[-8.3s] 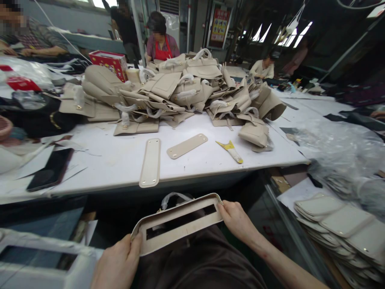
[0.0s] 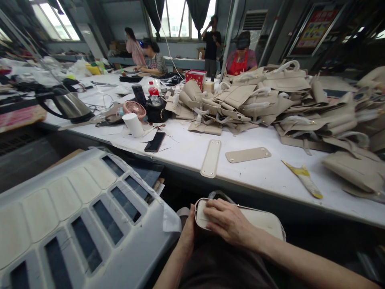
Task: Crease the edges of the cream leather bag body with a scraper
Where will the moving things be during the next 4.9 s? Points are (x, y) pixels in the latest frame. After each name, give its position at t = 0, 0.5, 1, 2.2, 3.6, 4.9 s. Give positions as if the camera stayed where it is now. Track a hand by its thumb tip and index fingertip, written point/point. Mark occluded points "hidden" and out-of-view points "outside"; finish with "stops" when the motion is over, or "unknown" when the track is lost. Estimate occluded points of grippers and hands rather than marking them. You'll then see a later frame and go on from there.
cream leather bag body: (238, 222) (238, 222) (242, 222) (246, 217) (231, 216) (226, 220)
cream oblong base panel: (244, 221) (243, 219) (245, 221) (248, 222) (238, 215) (234, 218)
right hand: (209, 224)/(206, 219) (205, 221)/(206, 220) (207, 221)/(205, 214) (207, 220)/(204, 211) (265, 209)/(254, 217) (260, 211)/(257, 217)

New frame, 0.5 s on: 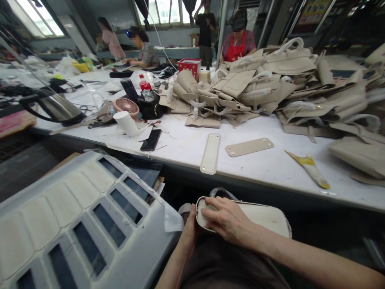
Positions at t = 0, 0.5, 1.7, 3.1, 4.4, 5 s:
cream leather bag body: (242, 220) (246, 220) (249, 214) (234, 215) (229, 218) (242, 221)
cream oblong base panel: (247, 218) (249, 220) (252, 219) (241, 214) (237, 216) (249, 227)
left hand: (194, 205)/(206, 203) (197, 205)/(208, 205) (205, 203)/(205, 196) (274, 234)/(287, 227) (285, 232)/(289, 230) (281, 214)/(287, 216)
right hand: (207, 222)/(208, 220) (209, 222)/(206, 214) (209, 220)/(206, 211) (269, 204)/(259, 212) (264, 205)/(261, 212) (292, 225)/(286, 236)

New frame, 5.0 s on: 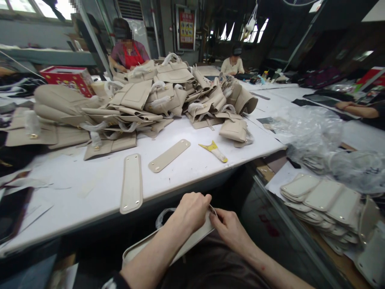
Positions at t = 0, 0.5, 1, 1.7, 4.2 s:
cream oblong base panel: (182, 245) (181, 240) (182, 242) (181, 242) (172, 244)
left hand: (202, 209)/(207, 206) (203, 205)/(211, 208) (204, 207)/(211, 210) (203, 207)/(210, 208) (187, 231)/(192, 211)
right hand: (211, 213)/(211, 225) (212, 212)/(212, 223) (211, 215)/(211, 226) (209, 207)/(215, 225) (164, 201)/(168, 207)

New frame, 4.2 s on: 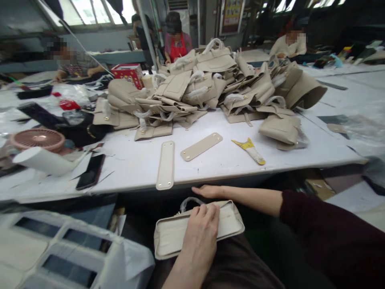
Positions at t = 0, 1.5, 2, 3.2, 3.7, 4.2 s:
cream oblong base panel: (196, 230) (199, 233) (199, 234) hidden (188, 233) (190, 234)
left hand: (211, 223)/(218, 207) (163, 212)/(170, 216) (173, 223)/(174, 222) unknown
right hand: (191, 189)/(193, 195) (168, 225)/(164, 218) (209, 212)/(202, 209) unknown

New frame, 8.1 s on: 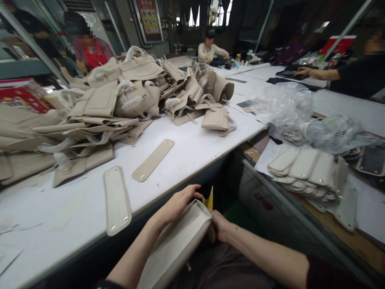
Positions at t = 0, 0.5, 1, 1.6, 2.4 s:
yellow scraper with taped handle: (210, 209) (212, 210) (215, 212) (217, 227) (208, 226)
left hand: (193, 186)/(201, 188) (213, 201)/(215, 212) (204, 226)/(214, 213) (207, 225)/(215, 208) (206, 220)/(213, 201)

